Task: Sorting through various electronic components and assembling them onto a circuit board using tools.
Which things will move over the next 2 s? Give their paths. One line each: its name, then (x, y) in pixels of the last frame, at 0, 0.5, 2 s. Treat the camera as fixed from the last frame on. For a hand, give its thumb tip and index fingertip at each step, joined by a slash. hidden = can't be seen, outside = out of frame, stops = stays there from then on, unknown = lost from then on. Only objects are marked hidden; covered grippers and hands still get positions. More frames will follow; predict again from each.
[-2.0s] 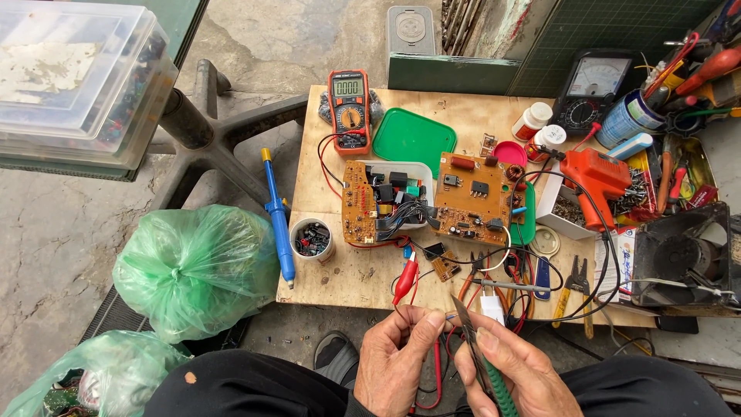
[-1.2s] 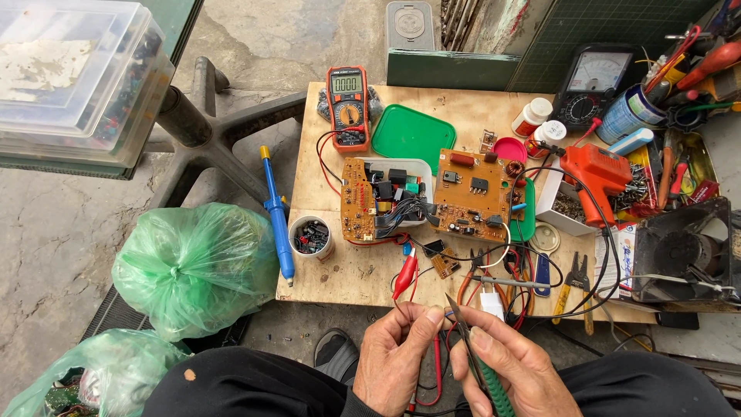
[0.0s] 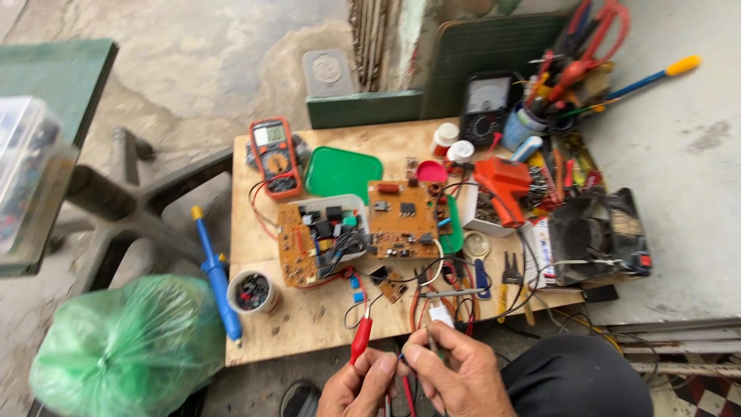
green-handled utility knife: (438, 353) (614, 387) (536, 267)
red alligator clip test lead: (361, 337) (370, 324) (407, 270)
black cooling fan: (597, 237) (597, 237) (577, 230)
left hand: (393, 357)/(404, 374) (407, 330)/(406, 336) (466, 277)/(454, 284)
right hand: (407, 343)/(408, 361) (578, 278)/(543, 263) (597, 217)/(630, 227)

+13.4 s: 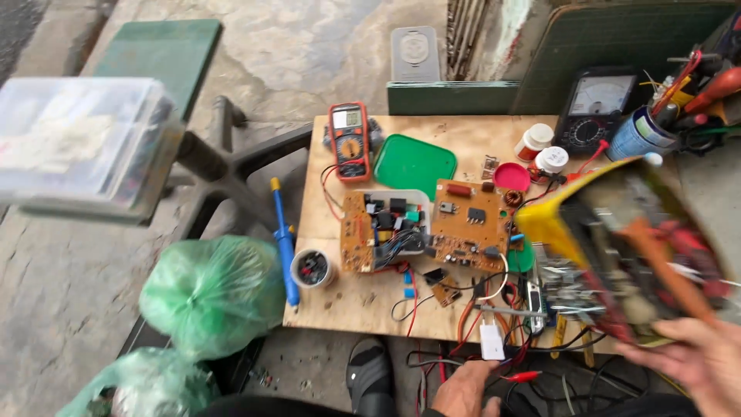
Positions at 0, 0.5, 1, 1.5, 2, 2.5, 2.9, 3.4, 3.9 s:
yellow metal tin of tools: (631, 255) (349, 341) (345, 338) (364, 315) stops
orange-handled paintbrush: (658, 261) (359, 336) (348, 332) (365, 309) (363, 307) (360, 302) (406, 272) (422, 273) (443, 278)
small black round magnifier: hidden hidden (301, 348) (321, 326) (327, 322) (327, 322) (327, 322) (331, 315) hidden
right hand: (660, 328)/(640, 307) (388, 379)/(390, 363) (389, 350)/(389, 345) (408, 326)/(415, 306) (439, 311)/(440, 295) (375, 320)/(364, 296) (411, 292)/(413, 290) (422, 288)/(429, 280) (429, 291)/(445, 282)

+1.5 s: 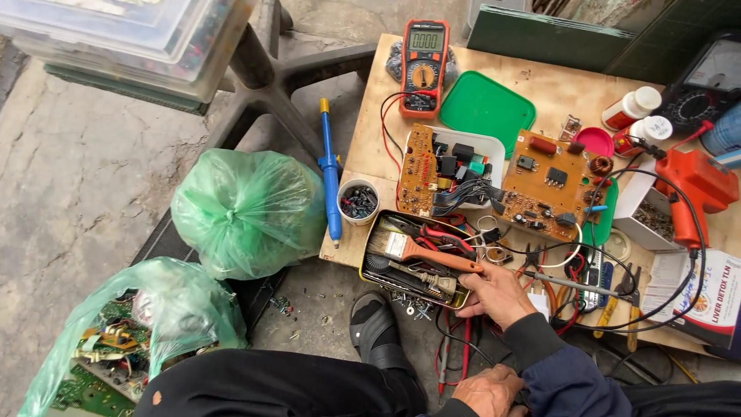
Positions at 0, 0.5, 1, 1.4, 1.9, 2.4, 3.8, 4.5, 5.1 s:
orange-handled paintbrush: (424, 253) (424, 250) (416, 245) (477, 221) (490, 226) (514, 235) (510, 245) (508, 241) (496, 243)
left hand: (526, 406)/(528, 382) (522, 413)/(521, 384) (427, 363)/(415, 342) (376, 291)/(370, 283) (395, 275)/(386, 256) (423, 284)/(432, 223) (415, 266)/(430, 247) (427, 253)/(438, 241) (428, 251)/(435, 236)
right hand: (464, 278)/(468, 260) (516, 267)/(511, 251) (430, 266)/(423, 239) (479, 243)/(479, 241) (488, 242)/(494, 234) (500, 245)/(511, 240) (494, 250)/(496, 247) (493, 250)/(492, 259) (482, 262)/(496, 243)

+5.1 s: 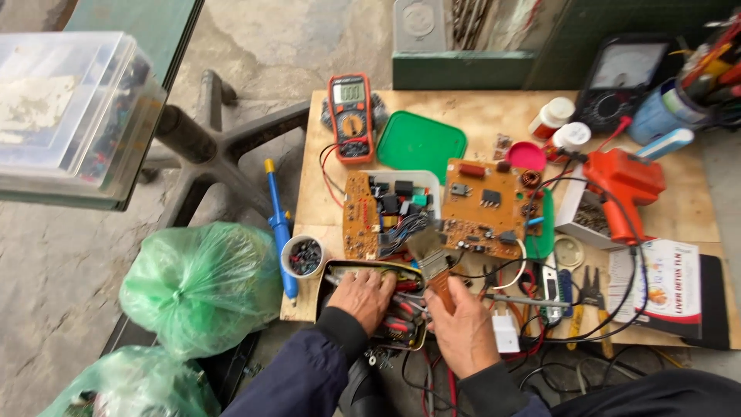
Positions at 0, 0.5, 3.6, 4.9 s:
orange soldering gun: (623, 185) (623, 185) (698, 241) (716, 225)
left hand: (383, 292)/(389, 275) (366, 297)/(380, 271) (557, 308)/(534, 280) (578, 123)/(573, 120)
right hand: (425, 298)/(440, 274) (430, 292)/(429, 284) (699, 273)/(659, 267) (715, 258)/(673, 251)

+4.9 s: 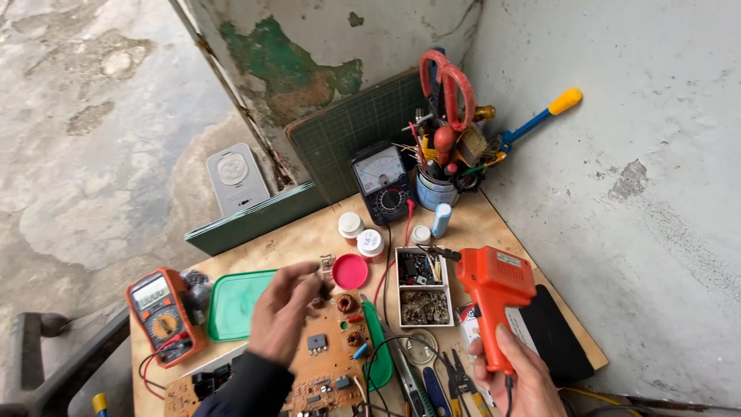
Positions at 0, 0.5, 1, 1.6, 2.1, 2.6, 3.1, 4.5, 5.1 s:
orange soldering gun: (496, 287) (451, 274) (427, 272) (407, 296) stops
small black round magnifier: (315, 290) (246, 409) outside outside outside outside hidden hidden outside
left hand: (316, 279)/(321, 268) (256, 397)/(275, 413) outside outside outside outside outside outside outside
right hand: (502, 328)/(479, 326) (460, 309)/(439, 312) (437, 301)/(428, 312) outside/(363, 410) outside outside outside outside outside

